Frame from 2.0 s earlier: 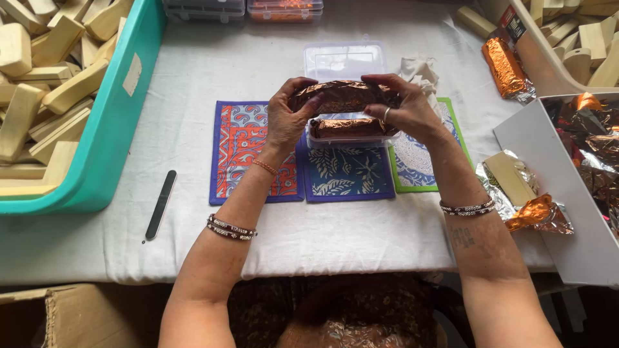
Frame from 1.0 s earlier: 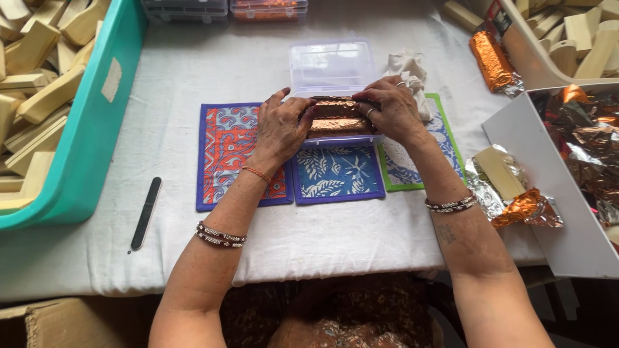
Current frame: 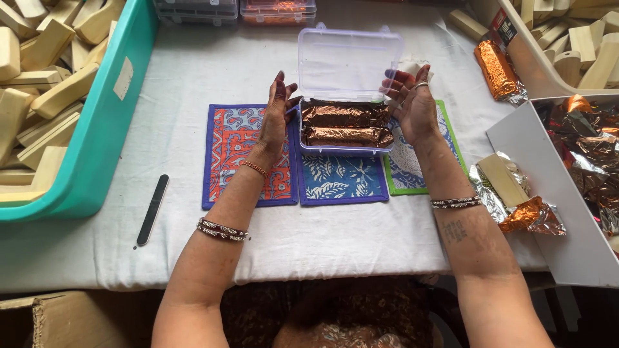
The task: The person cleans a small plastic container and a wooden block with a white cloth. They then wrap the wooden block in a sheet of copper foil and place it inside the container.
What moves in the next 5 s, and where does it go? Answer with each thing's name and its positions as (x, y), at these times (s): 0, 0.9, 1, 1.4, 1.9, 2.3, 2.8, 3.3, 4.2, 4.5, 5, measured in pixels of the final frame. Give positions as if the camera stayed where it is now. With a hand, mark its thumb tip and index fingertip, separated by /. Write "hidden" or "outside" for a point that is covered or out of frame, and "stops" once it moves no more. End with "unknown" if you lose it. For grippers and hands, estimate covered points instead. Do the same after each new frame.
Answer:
clear plastic container with hinged lid: (346, 118) (347, 124) (345, 123) (345, 121) (341, 114) (324, 96) (341, 78) (333, 83) (337, 101) (345, 103) (351, 104)
copper foil-wrapped block: (345, 114) (344, 111) (342, 110) (343, 110) (340, 100) (322, 82) (341, 65) (332, 69) (329, 89) (336, 89) (349, 88)
white cloth: (412, 71) (412, 71) (412, 71) (412, 71) (412, 71) (412, 71) (412, 71) (412, 71) (359, 93) (348, 97) (390, 80)
left hand: (279, 84)/(281, 73) (318, 118)/(308, 88) (316, 116)/(301, 84) (316, 108)/(296, 82) (312, 100)/(296, 83) (295, 90)/(270, 78) (315, 101)/(284, 81) (299, 93)/(297, 89) (334, 117)/(313, 99) (337, 124)/(319, 97) (344, 123)/(324, 93)
right hand: (429, 68)/(390, 74) (370, 97)/(368, 91) (371, 96)/(371, 93) (377, 94)/(375, 97) (385, 89)/(382, 83) (369, 99)/(367, 89) (385, 89)/(384, 80) (373, 97)/(378, 80) (355, 111)/(362, 104) (328, 122)/(322, 93) (388, 80)/(394, 63)

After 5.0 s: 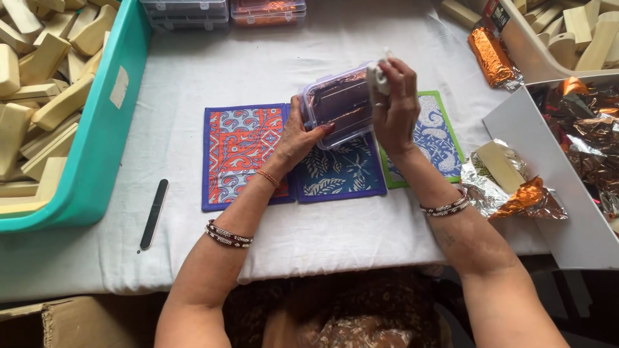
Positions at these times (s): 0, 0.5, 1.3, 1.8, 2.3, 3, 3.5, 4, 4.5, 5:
clear plastic container with hinged lid: (341, 106) (338, 113) (325, 100) (321, 99) (328, 104) (310, 95) (318, 92) (319, 93) (319, 93) (328, 86)
copper foil-wrapped block: (339, 91) (331, 98) (324, 87) (319, 87) (326, 92) (308, 82) (317, 81) (318, 80) (317, 82) (327, 73)
white cloth: (378, 82) (372, 82) (377, 94) (372, 102) (379, 103) (366, 103) (372, 98) (374, 98) (373, 98) (380, 92)
left hand: (335, 126)/(315, 96) (333, 131)/(313, 101) (299, 97)/(278, 67) (285, 93)/(268, 73) (292, 96)/(281, 76) (275, 92)/(256, 76) (303, 109)/(264, 79) (303, 109)/(268, 79) (302, 112)/(266, 83) (308, 109)/(276, 83)
right hand: (377, 82)/(382, 65) (354, 96)/(358, 67) (381, 84)/(367, 77) (380, 87)/(358, 83) (385, 88)/(363, 82) (357, 96)/(351, 89) (367, 91)/(361, 81) (368, 90)/(362, 79) (367, 91)/(361, 81) (375, 87)/(372, 76)

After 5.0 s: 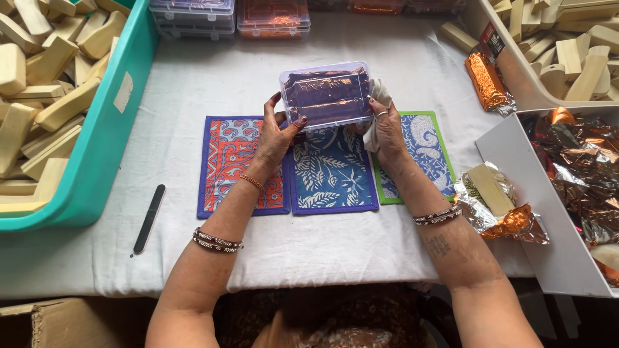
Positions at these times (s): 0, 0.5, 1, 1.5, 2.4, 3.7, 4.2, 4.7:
clear plastic container with hinged lid: (327, 97) (328, 95) (303, 76) (287, 23) (280, 7) stops
copper foil-wrapped block: (326, 84) (326, 83) (300, 66) (287, 14) hidden hidden hidden hidden
white cloth: (377, 104) (378, 106) (348, 126) (331, 132) (329, 127) (336, 120) (339, 127) (340, 131)
left hand: (306, 119)/(276, 93) (307, 118)/(278, 91) (275, 98)/(262, 88) (255, 28)/(248, 27) (280, 16)/outside unknown
right hand: (372, 99)/(370, 88) (373, 98)/(370, 89) (358, 107)/(351, 115) (326, 136)/(332, 127) (325, 134)/(333, 127) (334, 129)/(339, 119) (334, 129)/(340, 123) (335, 131)/(341, 125)

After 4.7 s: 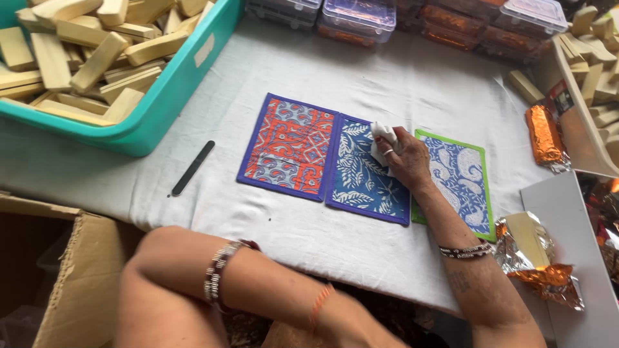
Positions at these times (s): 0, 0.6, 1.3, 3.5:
white cloth: (382, 140) (383, 141) (384, 141) (376, 117)
right hand: (378, 139)/(385, 134) (379, 141)/(386, 135) (379, 141)/(387, 137) (376, 133)/(380, 111)

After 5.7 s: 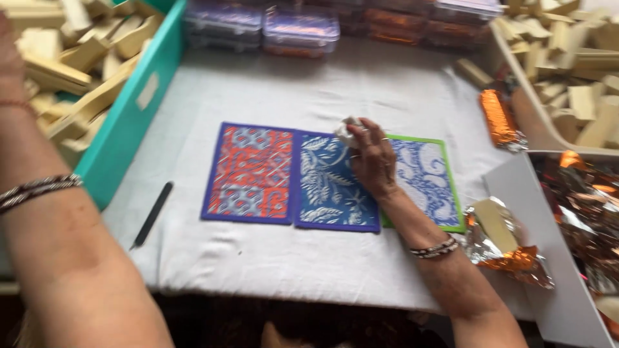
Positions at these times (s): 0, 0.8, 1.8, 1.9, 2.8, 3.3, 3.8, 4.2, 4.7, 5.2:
white cloth: (347, 131) (359, 132) (344, 133) (356, 130) (374, 123) (363, 125) (335, 141) (379, 120) (365, 131) (330, 135)
pale wooden block: hidden (305, 132) (337, 144) (342, 144) (348, 147) (345, 146) (348, 146) (351, 147) (348, 145) hidden
left hand: outside/(22, 14) (290, 119)/(284, 110) (329, 157)/(327, 139) (336, 156)/(333, 133) (339, 168)/(327, 107) (338, 167)/(324, 107) (338, 165)/(317, 105) (342, 159)/(340, 138) (339, 156)/(338, 133) (326, 145)/(322, 133)
right hand: (353, 146)/(349, 127) (363, 142)/(363, 123) (344, 143)/(346, 130) (361, 138)/(361, 130) (380, 126)/(382, 126) (363, 131)/(368, 133) (331, 153)/(334, 141) (385, 125)/(386, 114) (377, 138)/(369, 126) (340, 150)/(328, 134)

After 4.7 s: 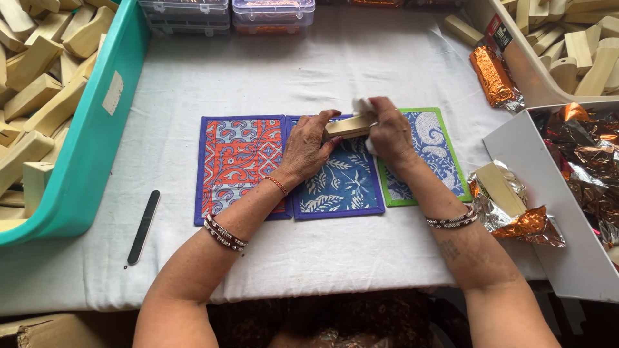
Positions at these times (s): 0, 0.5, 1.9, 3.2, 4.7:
white cloth: (363, 109) (330, 119) (327, 123) (322, 93) (343, 119)
left hand: (340, 139)/(336, 116) (325, 129)/(319, 117) (336, 147)/(317, 92) (330, 133)/(321, 118) (329, 130)/(318, 120)
right hand: (376, 115)/(366, 104) (341, 133)/(328, 118) (332, 139)/(324, 124) (341, 136)/(324, 116) (370, 128)/(373, 123)

